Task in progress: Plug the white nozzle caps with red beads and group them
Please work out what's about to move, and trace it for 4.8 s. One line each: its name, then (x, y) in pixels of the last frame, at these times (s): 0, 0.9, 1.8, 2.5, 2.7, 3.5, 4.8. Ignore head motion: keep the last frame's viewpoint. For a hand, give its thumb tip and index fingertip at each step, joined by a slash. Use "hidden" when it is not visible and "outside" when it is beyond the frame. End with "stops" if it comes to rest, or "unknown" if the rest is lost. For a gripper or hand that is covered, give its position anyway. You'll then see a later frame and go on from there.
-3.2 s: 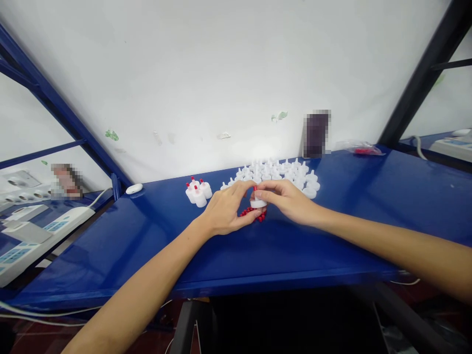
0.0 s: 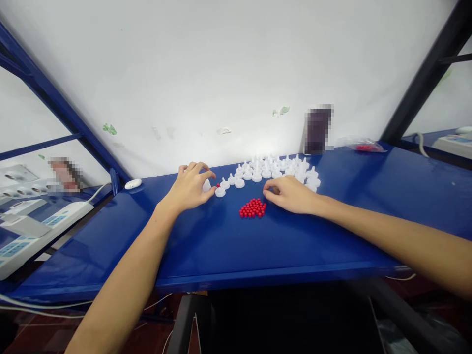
white nozzle cap: (240, 183) (240, 183) (246, 188) (246, 192) (245, 187) (240, 205) hidden
red bead: hidden hidden (263, 186) (264, 179) (261, 183) (252, 197) hidden
left hand: (216, 188)/(216, 181) (238, 195)/(246, 185) (240, 197)/(250, 191) (245, 195)/(249, 193) (243, 188)/(251, 189) (241, 190)/(240, 204) (244, 200)/(247, 207)
right hand: (268, 194)/(265, 199) (267, 194)/(256, 193) (263, 188)/(263, 189) (265, 180)/(265, 181) (261, 180)/(264, 180) (253, 198)/(254, 199) (257, 205)/(250, 188)

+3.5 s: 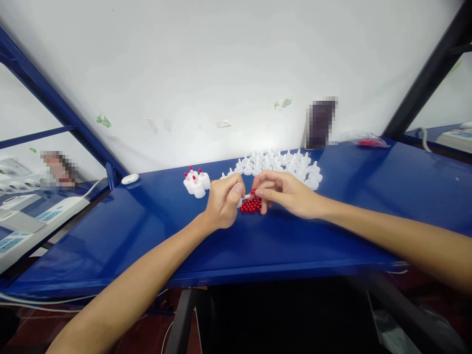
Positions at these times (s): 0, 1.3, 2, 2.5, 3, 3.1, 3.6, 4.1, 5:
white nozzle cap: (240, 200) hidden hidden hidden hidden hidden hidden hidden (206, 182)
left hand: (242, 184)/(241, 199) (245, 194)/(248, 202) (223, 174)/(219, 190) (224, 176)/(229, 189) (229, 178)/(232, 186) (230, 183)/(234, 187) (225, 184)/(231, 192) (220, 182)/(218, 190) (206, 175)/(213, 176)
right hand: (254, 193)/(255, 194) (258, 200)/(251, 182) (265, 200)/(259, 203) (264, 206)/(258, 213) (264, 207)/(259, 214) (264, 207)/(259, 214) (264, 207)/(258, 214) (263, 208)/(258, 215) (267, 192)/(259, 194)

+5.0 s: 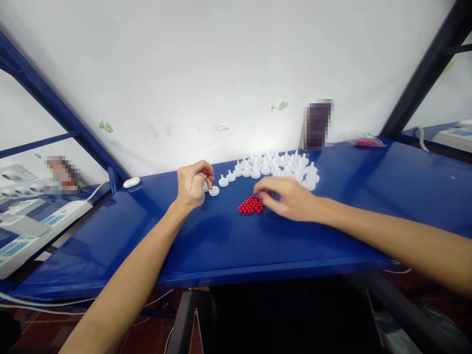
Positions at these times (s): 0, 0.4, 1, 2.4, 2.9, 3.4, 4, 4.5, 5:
white nozzle cap: (205, 185) (205, 182) (205, 203) (205, 202) (202, 166) (202, 179) hidden hidden (201, 180)
white nozzle cap: hidden (277, 174) (270, 183) (269, 185) (268, 187) (267, 187) stops
red bead: hidden hidden (214, 202) (214, 208) (199, 160) (209, 173) hidden hidden (200, 174)
left hand: (204, 177)/(212, 179) (199, 170)/(213, 164) (214, 174)/(225, 173) (214, 207)/(211, 208) (203, 163)/(203, 165) (212, 177)/(212, 176) (209, 181)/(210, 181) (219, 177)/(219, 182) (231, 208)/(234, 208)
right hand: (264, 193)/(257, 195) (275, 174)/(270, 164) (269, 184)/(262, 173) (267, 187)/(261, 180) (267, 189)/(261, 184) (266, 189)/(261, 185) (267, 189)/(261, 186) (265, 189)/(259, 185) (265, 189)/(268, 191)

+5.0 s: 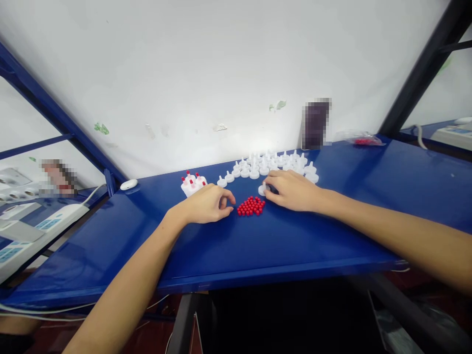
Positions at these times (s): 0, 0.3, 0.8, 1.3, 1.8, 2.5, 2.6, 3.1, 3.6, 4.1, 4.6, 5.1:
white nozzle cap: (263, 189) (264, 188) (264, 188) (264, 188) (264, 188) (263, 190) (264, 190) (262, 185) (252, 212) (251, 222) (247, 214) (240, 222)
red bead: hidden hidden hidden (262, 198) (266, 178) (264, 181) (264, 180) (265, 176) (251, 195) (249, 207) (246, 199) (245, 204)
left hand: (230, 210)/(233, 209) (234, 202)/(240, 199) (235, 194)/(244, 178) (235, 192)/(243, 191) (235, 194)/(243, 196) (236, 195)/(243, 197) (236, 194)/(243, 196) (236, 194)/(245, 194) (258, 218)/(255, 196) (253, 222)/(249, 207) (245, 215)/(243, 206) (237, 224)/(229, 216)
right hand: (264, 189)/(267, 191) (265, 187)/(260, 176) (270, 204)/(267, 206) (269, 203)/(266, 205) (269, 181)/(266, 182) (264, 188)/(261, 180) (264, 187)/(262, 183) (264, 181)/(265, 182) (248, 203)/(254, 208) (248, 213)/(250, 218) (253, 210)/(247, 215) (255, 198)/(248, 200)

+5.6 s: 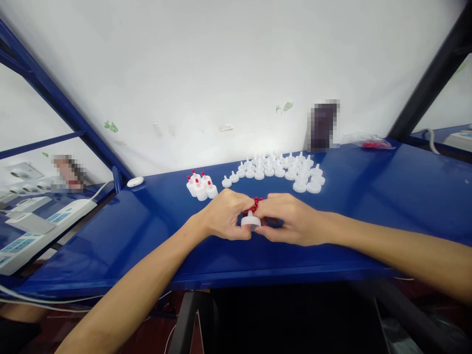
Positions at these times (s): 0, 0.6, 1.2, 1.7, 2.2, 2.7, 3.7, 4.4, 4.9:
white nozzle cap: (251, 220) (248, 203) (193, 177) stops
red bead: (250, 209) (218, 187) (196, 171) (201, 174) (197, 173) (193, 171) stops
left hand: (250, 226)/(244, 222) (247, 198)/(241, 207) (204, 171)/(197, 178) (208, 175)/(203, 178) (209, 171)/(208, 173) (236, 191)/(239, 188) (245, 195)/(250, 193) (246, 194)/(250, 189) (244, 193)/(245, 184)
right hand: (255, 232)/(262, 231) (260, 209)/(259, 214) (261, 210)/(262, 218) (261, 210)/(263, 218) (262, 211)/(263, 219) (265, 202)/(265, 209) (273, 209)/(272, 213) (267, 200)/(266, 201) (267, 194)/(266, 195)

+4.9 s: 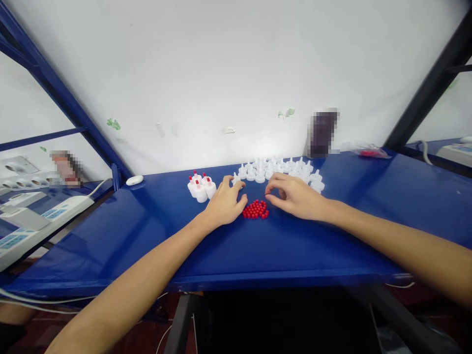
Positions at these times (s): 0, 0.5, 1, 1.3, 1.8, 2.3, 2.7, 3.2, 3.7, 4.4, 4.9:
white nozzle cap: hidden hidden (256, 195) (259, 199) (258, 200) (257, 192) (259, 198) (256, 211) (261, 208) (260, 198) (257, 204)
red bead: (266, 195) (268, 189) (266, 182) (265, 185) (267, 189) (268, 190) (268, 194) (267, 207) (270, 203) (274, 196) hidden
left hand: (245, 195)/(246, 186) (244, 190)/(249, 184) (251, 197)/(257, 195) (253, 199)/(260, 199) (251, 198)/(266, 185) (253, 190)/(249, 191) (262, 198)/(261, 210) (252, 208)/(256, 214) (251, 199)/(254, 205) (266, 198)/(257, 213) (257, 201)/(257, 214)
right hand: (268, 197)/(268, 198) (270, 192)/(268, 191) (265, 183)/(266, 186) (264, 185)/(265, 187) (268, 194)/(262, 195) (268, 195)/(261, 195) (269, 199)/(265, 200) (269, 210)/(274, 219) (267, 206)/(284, 220) (274, 198)/(279, 205) (271, 204)/(277, 213)

